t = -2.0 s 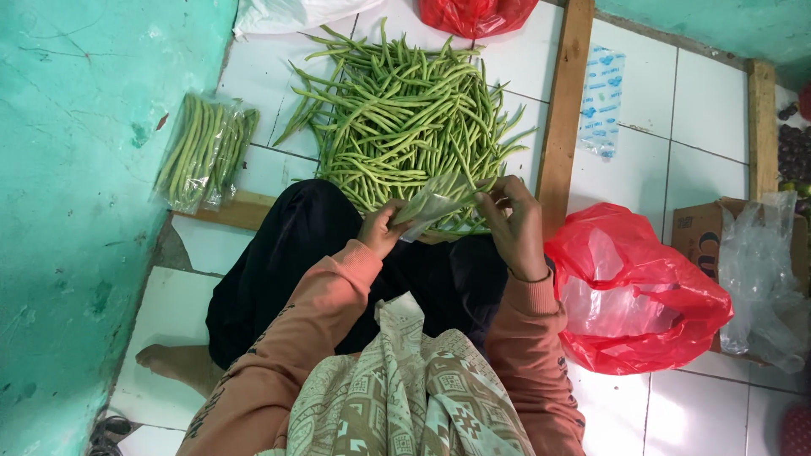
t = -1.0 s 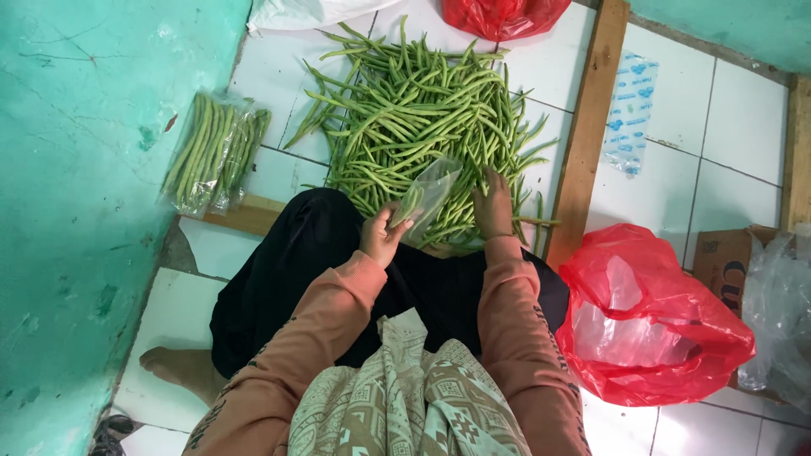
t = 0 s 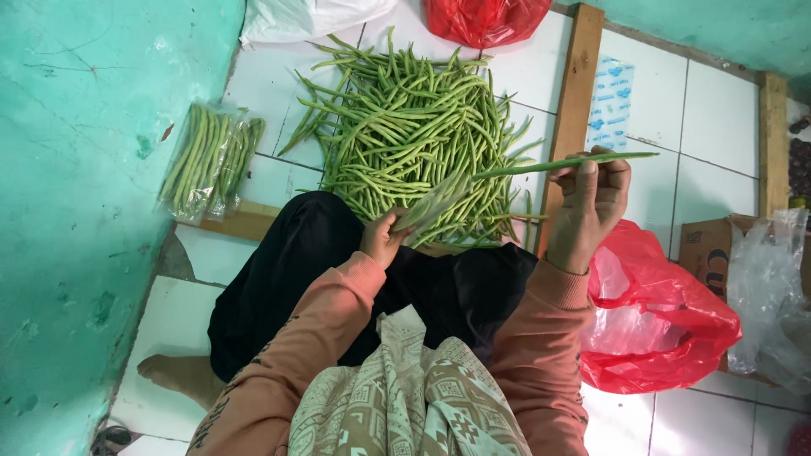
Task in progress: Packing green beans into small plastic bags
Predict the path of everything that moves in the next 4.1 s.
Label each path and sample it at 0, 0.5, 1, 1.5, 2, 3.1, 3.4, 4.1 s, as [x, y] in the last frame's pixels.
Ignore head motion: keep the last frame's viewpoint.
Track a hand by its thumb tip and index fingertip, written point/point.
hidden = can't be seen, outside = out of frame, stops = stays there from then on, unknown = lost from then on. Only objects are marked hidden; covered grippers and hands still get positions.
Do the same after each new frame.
small clear plastic bag of green beans: [433, 206] [431, 211] [426, 205] [406, 187] [416, 196] [456, 247] [450, 238] [440, 231]
green bean: [564, 163] [461, 202] hidden hidden hidden hidden hidden hidden
green bean: hidden hidden hidden hidden [501, 172] [496, 261] hidden hidden
left hand: [411, 218]/[409, 213] [410, 226]/[407, 218] [408, 220]/[403, 215] [399, 205]/[393, 205] [410, 214]/[405, 210] [437, 265]/[433, 258] [432, 256]/[430, 253] [423, 246]/[422, 241]
right hand: [592, 161]/[597, 153] [474, 193]/[481, 187] [467, 176]/[469, 167] [447, 178]/[451, 174] [538, 162]/[535, 158] [502, 258]/[504, 249] [483, 242]/[498, 219] [465, 226]/[464, 223]

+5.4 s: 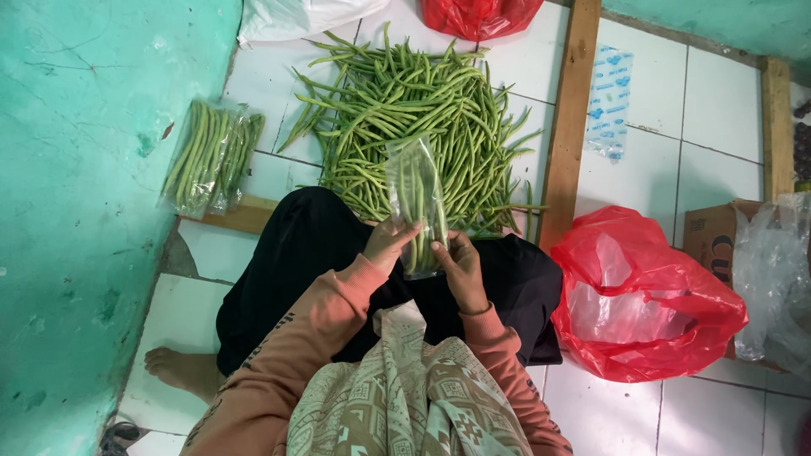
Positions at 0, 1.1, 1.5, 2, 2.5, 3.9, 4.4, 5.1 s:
small clear plastic bag of green beans: [417, 205] [389, 197] [390, 195] [407, 209] [416, 216] [433, 242] [432, 241] [427, 238]
green bean: hidden hidden [450, 216] [501, 219] [457, 216] [458, 209] [443, 214] hidden
left hand: [423, 223]/[423, 210] [393, 216]/[391, 209] [390, 208]/[392, 207] [398, 219]/[402, 216] [406, 232]/[409, 224] [420, 248]/[428, 239] [416, 232]/[430, 223] [415, 231]/[429, 220]
right hand: [435, 242]/[437, 240] [443, 199]/[450, 191] [439, 232]/[445, 222] [455, 223]/[450, 219] [471, 212]/[468, 199] [457, 198]/[465, 190] [472, 189]/[465, 191] [443, 209]/[449, 205]

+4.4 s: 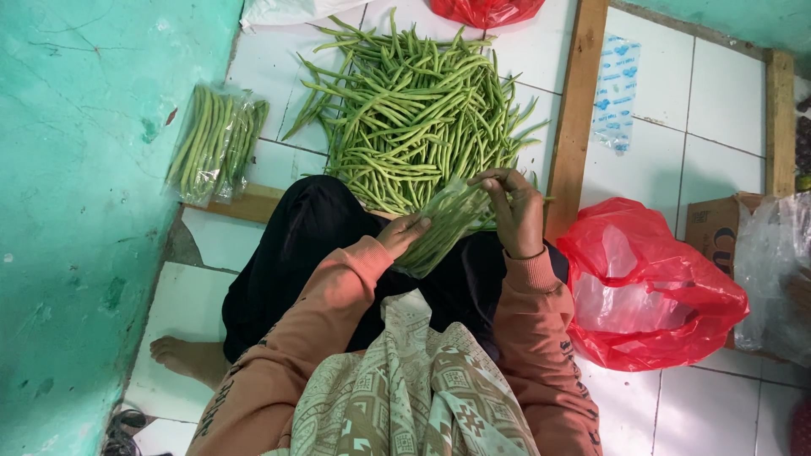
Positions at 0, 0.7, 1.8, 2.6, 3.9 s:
small clear plastic bag of green beans: [441, 228] [438, 225] [459, 215] [467, 207] [464, 220]
left hand: [426, 219]/[438, 210] [425, 218]/[438, 207] [418, 161]/[400, 131] [452, 226]/[464, 215] [479, 249]/[471, 221]
right hand: [489, 174]/[481, 176] [456, 195]/[463, 190] [445, 250]/[450, 242] [496, 246]/[521, 211] [462, 266]/[473, 247]

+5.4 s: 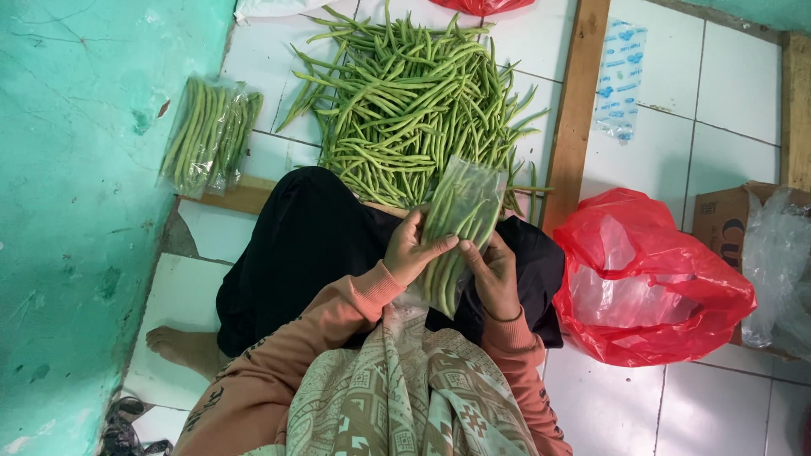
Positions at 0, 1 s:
small clear plastic bag of green beans: [459, 232] [443, 202]
left hand: [460, 237]/[448, 211] [436, 211]/[457, 215]
right hand: [466, 240]/[464, 225] [413, 263]/[434, 209]

